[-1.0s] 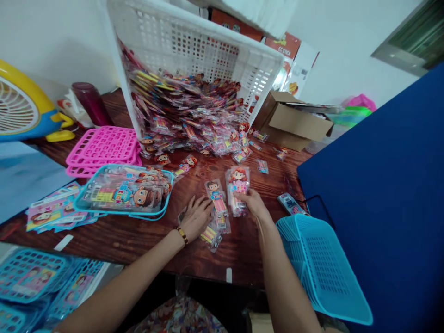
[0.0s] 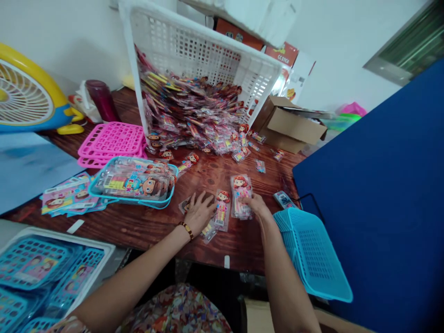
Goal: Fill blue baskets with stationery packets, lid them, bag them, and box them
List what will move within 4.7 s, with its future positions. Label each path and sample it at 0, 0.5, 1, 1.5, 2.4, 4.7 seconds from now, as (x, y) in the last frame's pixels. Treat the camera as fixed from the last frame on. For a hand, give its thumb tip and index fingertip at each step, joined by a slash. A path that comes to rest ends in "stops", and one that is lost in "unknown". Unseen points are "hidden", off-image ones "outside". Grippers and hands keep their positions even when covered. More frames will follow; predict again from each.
bunch of stationery packets: (241, 197) (227, 205) (208, 217) (205, 219) (199, 222) (207, 213)
red-haired girl stationery packet: (187, 164) (187, 164) (187, 164) (187, 164) (192, 185) hidden
left hand: (213, 213)/(218, 204) (205, 211)/(210, 202) (183, 228)/(187, 213) (195, 235)/(214, 205) (184, 230)/(197, 220) (189, 215)/(205, 205)
right hand: (234, 199)/(238, 195) (224, 210)/(229, 203) (208, 221)/(212, 207) (194, 225)/(189, 215) (200, 192)/(193, 193) unknown

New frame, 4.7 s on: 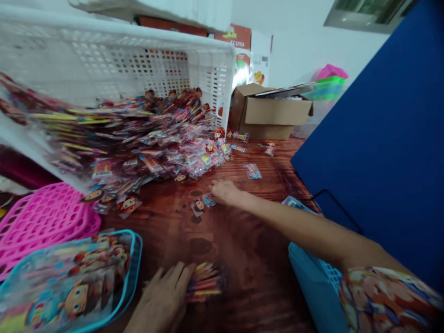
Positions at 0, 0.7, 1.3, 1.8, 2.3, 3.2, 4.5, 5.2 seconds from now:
bunch of stationery packets: (198, 281) (199, 296) (180, 298) (175, 296) outside (1, 300) (47, 293) (36, 309)
left hand: (170, 300)/(193, 268) (179, 306)/(191, 281) outside/(139, 303) (169, 329)/(146, 290) outside/(106, 322) outside (34, 324)/(23, 291) (50, 320)/(51, 275)

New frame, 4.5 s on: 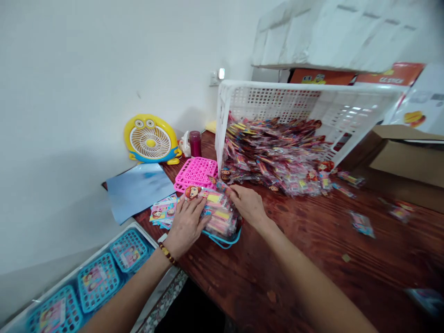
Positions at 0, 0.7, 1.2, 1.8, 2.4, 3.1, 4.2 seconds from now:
bunch of stationery packets: (214, 207) (211, 211) (216, 214) (236, 242) (230, 240) (232, 239) (239, 249)
blue plastic basket: (214, 217) (214, 217) (214, 217) (241, 245) (235, 246) stops
left hand: (210, 216)/(209, 199) (216, 220)/(219, 200) (215, 212)/(215, 198) (239, 237)/(243, 220) (230, 251)/(225, 224) (211, 237)/(211, 222) (243, 243)/(250, 225)
right hand: (229, 189)/(229, 193) (220, 204)/(217, 197) (218, 209)/(215, 201) (242, 263)/(242, 225) (238, 261)/(238, 219) (239, 259)/(238, 219) (241, 258)/(241, 229)

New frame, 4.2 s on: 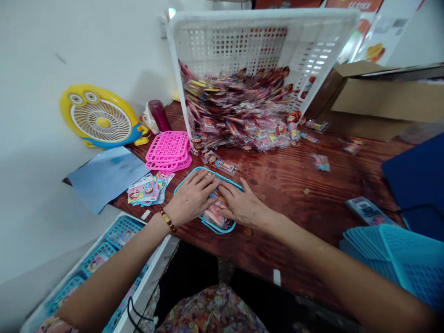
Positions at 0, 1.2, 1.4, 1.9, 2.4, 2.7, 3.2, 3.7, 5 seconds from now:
blue perforated lid: hidden outside outside outside hidden (344, 329) (216, 179) (213, 192) (209, 197)
right hand: (217, 210)/(215, 187) outside outside outside unknown

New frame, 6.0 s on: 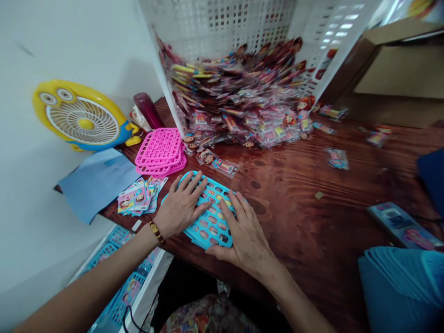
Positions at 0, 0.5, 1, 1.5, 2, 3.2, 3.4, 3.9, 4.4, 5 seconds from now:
blue plastic basket: (205, 215) (209, 218) (206, 220) (207, 222) (198, 214) (200, 221) (208, 223) (216, 226) stops
blue perforated lid: (205, 210) (207, 213) (204, 212) (209, 212) (201, 204) (200, 214) (202, 216) (204, 222) stops
left hand: (210, 205)/(208, 182) (209, 205)/(211, 183) (210, 205)/(212, 183) (196, 233)/(207, 202) (191, 225)/(200, 207) (199, 212)/(210, 195) (208, 207)/(209, 191) (211, 209)/(216, 185) (214, 211)/(220, 189) (215, 211)/(220, 188)
right hand: (209, 252)/(220, 204) (233, 183)/(233, 198) (226, 203)/(228, 193) (219, 247)/(204, 237) (220, 231)/(207, 223) (183, 264)/(180, 244) (180, 280)/(173, 263) (225, 209)/(216, 198) (227, 209)/(220, 201) (226, 215)/(222, 200)

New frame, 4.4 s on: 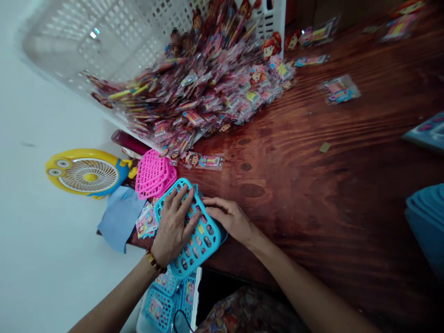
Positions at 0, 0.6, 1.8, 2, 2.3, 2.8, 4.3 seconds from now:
blue plastic basket: (189, 229) (188, 228) (186, 231) (192, 227) (191, 227) (185, 218) (197, 225)
blue perforated lid: (187, 228) (187, 226) (186, 228) (191, 226) (191, 226) (184, 215) (196, 220)
left hand: (198, 213)/(196, 189) (199, 213)/(196, 189) (197, 212)/(192, 190) (196, 213)/(191, 192) (196, 214)/(192, 198) (189, 198)/(184, 180) (138, 216)/(142, 207)

